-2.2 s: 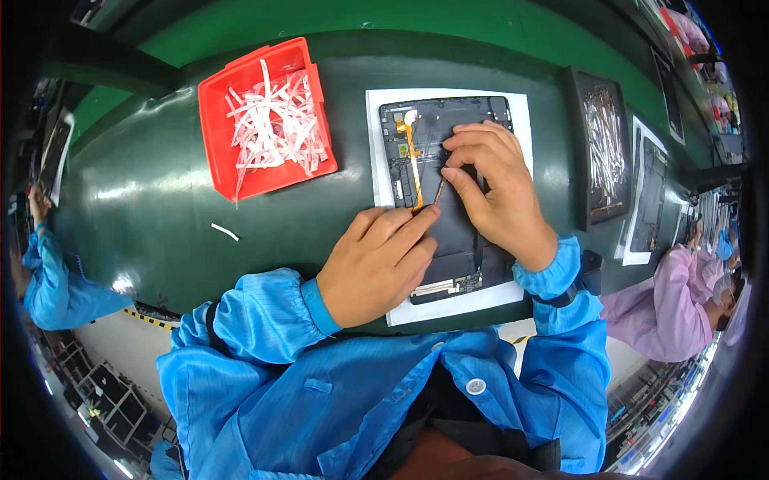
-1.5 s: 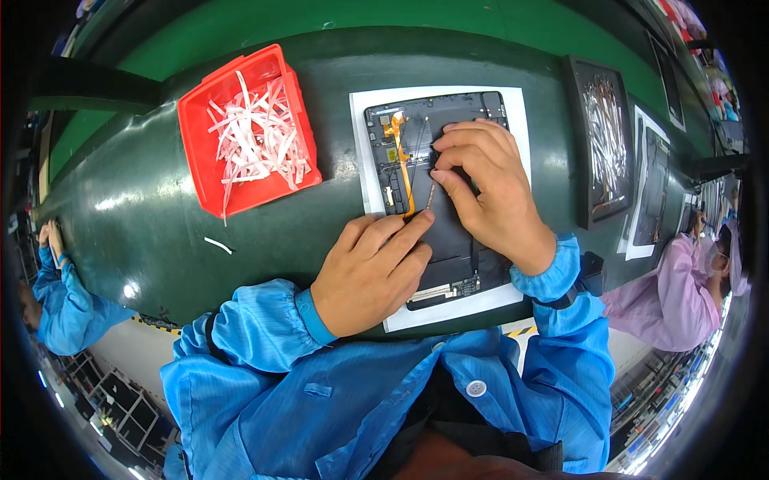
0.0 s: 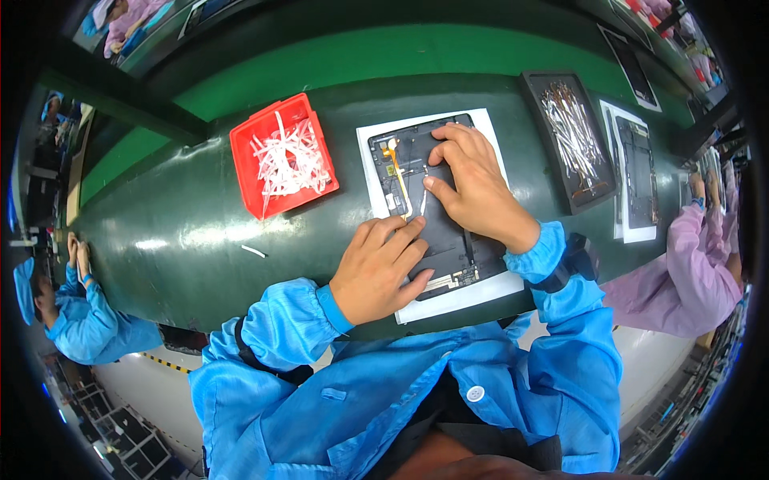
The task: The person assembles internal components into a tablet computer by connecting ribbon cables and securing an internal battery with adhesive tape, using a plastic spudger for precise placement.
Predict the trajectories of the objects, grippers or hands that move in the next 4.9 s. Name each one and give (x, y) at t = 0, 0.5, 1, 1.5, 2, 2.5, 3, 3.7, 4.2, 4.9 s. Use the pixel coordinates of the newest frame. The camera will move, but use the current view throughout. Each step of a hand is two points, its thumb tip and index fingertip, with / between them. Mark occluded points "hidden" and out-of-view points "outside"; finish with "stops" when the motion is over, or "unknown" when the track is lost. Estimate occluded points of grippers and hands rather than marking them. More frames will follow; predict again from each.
right hand: (432, 181)/(437, 159) (437, 175)/(435, 159) (438, 178)/(433, 166) (436, 177)/(435, 173) (435, 173)/(434, 165) (436, 175)/(435, 167) (441, 176)/(439, 169) (436, 174)/(434, 166) (434, 176)/(434, 158) (453, 167)/(454, 141)

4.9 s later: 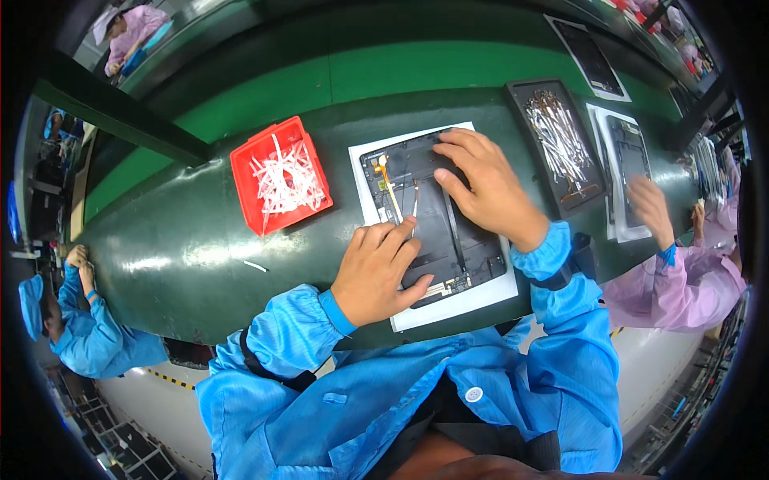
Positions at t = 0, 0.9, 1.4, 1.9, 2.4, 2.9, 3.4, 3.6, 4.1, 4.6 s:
black ribbon cable: (454, 232) (460, 248) (459, 258) (453, 300) (464, 292) (440, 253) (446, 245) (446, 239) (444, 232) (442, 229)
white adhesive backing strip: hidden (457, 238) (454, 244) (466, 203) (294, 187) hidden hidden hidden hidden hidden
left hand: (421, 279)/(416, 246) (455, 263)/(464, 261) (449, 272)/(456, 261) (431, 331)/(436, 322) (454, 322)/(450, 318) (447, 263)/(439, 260) (433, 325)/(436, 287) (440, 312)/(445, 283) (439, 313)/(450, 292) (436, 313)/(451, 294)
right hand: (442, 179)/(442, 155) (468, 266)/(468, 252) (465, 263)/(461, 257) (474, 177)/(476, 172) (313, 190)/(303, 184) (451, 259)/(434, 245) (440, 197)/(438, 186) (439, 193)/(440, 183) (439, 193)/(441, 187) (439, 195)/(440, 190)

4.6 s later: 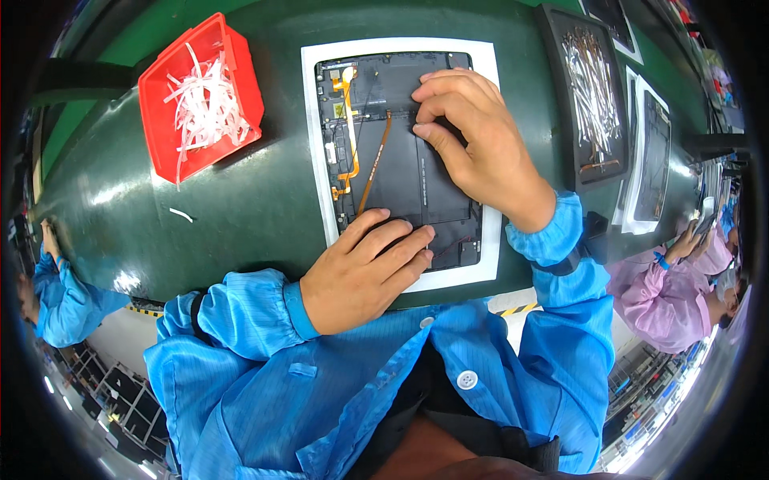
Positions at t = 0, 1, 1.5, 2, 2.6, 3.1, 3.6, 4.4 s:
right hand: (425, 127)/(428, 121) (425, 129)/(429, 115) (425, 128)/(429, 118) (436, 145)/(440, 138) (435, 137)/(445, 125) (424, 123)/(432, 115) (425, 124)/(431, 117) (421, 124)/(430, 109)

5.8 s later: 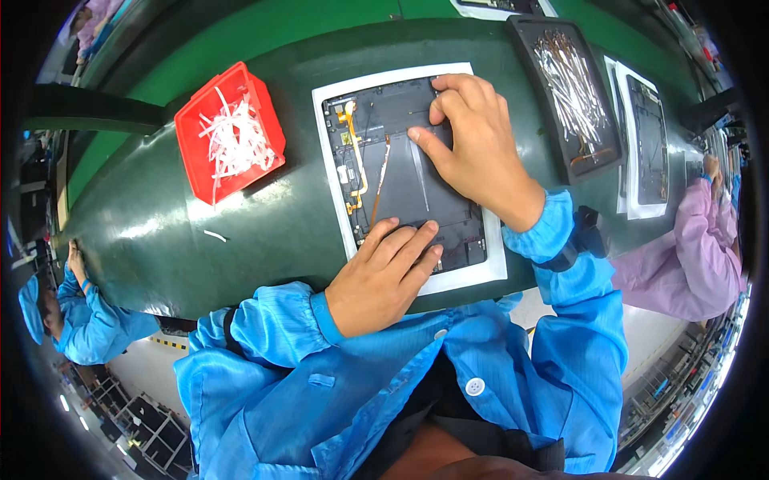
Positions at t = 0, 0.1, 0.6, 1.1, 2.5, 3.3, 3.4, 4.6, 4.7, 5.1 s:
black tablet chassis: (404, 175) (404, 175) (404, 175) (404, 183) outside (157, 56) stops
white protective sheet: (406, 179) (406, 179) (406, 179) (406, 179) outside (163, 56) stops
black tablet chassis: (499, 4) (499, 4) (499, 4) (499, 4) hidden outside outside (407, 9) (431, 71) (420, 184)
white protective sheet: (499, 11) (499, 11) (499, 11) (499, 11) hidden outside outside (411, 20) (435, 87) (420, 184)
left hand: (413, 279)/(433, 250) (413, 280)/(435, 252) (417, 287)/(436, 257) (406, 257)/(408, 213) (364, 233)/(364, 211) (386, 252)/(393, 243) (386, 251)/(392, 242) (324, 188)/(348, 160) (305, 160)/(370, 162) (382, 226)/(394, 212)
right hand: (420, 140)/(439, 121) (424, 168)/(443, 138) (418, 153)/(439, 139) (431, 198)/(425, 115) outside outside outside (468, 16)/(455, 16) (499, 91)/(481, 81) (565, 99)/(574, 89)

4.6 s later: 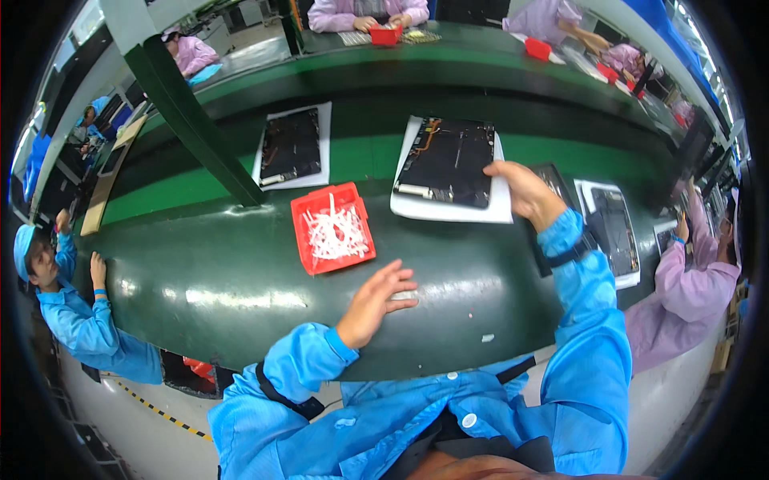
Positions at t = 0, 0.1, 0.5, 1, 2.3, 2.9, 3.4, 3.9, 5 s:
black tablet chassis: (448, 162) (462, 205) (449, 283) (443, 275) (455, 278) stops
white protective sheet: (451, 170) (464, 216) (449, 283) (446, 275) (452, 279) stops
thin copper ribbon cable: hidden hidden hidden (549, 206) (451, 251) (464, 254) (438, 277) (433, 250) (450, 288)
left hand: (390, 276)/(402, 263) (383, 254)/(417, 267) (424, 309)/(431, 303) (416, 303)/(413, 295) (426, 283)/(427, 284) (435, 307)/(436, 298) (427, 293)/(429, 288) (432, 277)/(431, 272) (445, 302)/(444, 298)
right hand: (485, 167)/(477, 168) (503, 216)/(492, 211) (545, 216)/(551, 208) (551, 210)/(553, 206) (441, 284)/(432, 270) (444, 279)/(451, 284) (437, 286)/(433, 280) (439, 316)/(447, 314) (457, 298)/(450, 288)

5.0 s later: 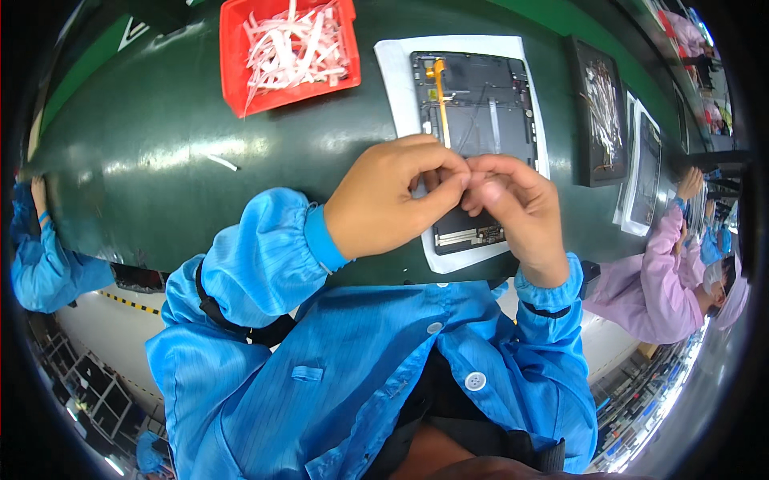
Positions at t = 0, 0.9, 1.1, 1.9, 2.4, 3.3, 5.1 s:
thin copper ribbon cable: (469, 168) (473, 168) (469, 154) (478, 166) (453, 195) (485, 169) (469, 159)
left hand: (459, 189)/(457, 181) (442, 195)/(441, 184) (411, 233)/(412, 217) (421, 228)/(428, 202) (423, 226)/(426, 216) (422, 230)/(422, 218) (413, 265)/(416, 246)
right hand: (479, 188)/(468, 167) (464, 184)/(457, 189) (449, 193)/(444, 202) (446, 211)/(441, 214) (437, 223)/(438, 220) (444, 214)/(444, 217) (446, 208)/(446, 212)

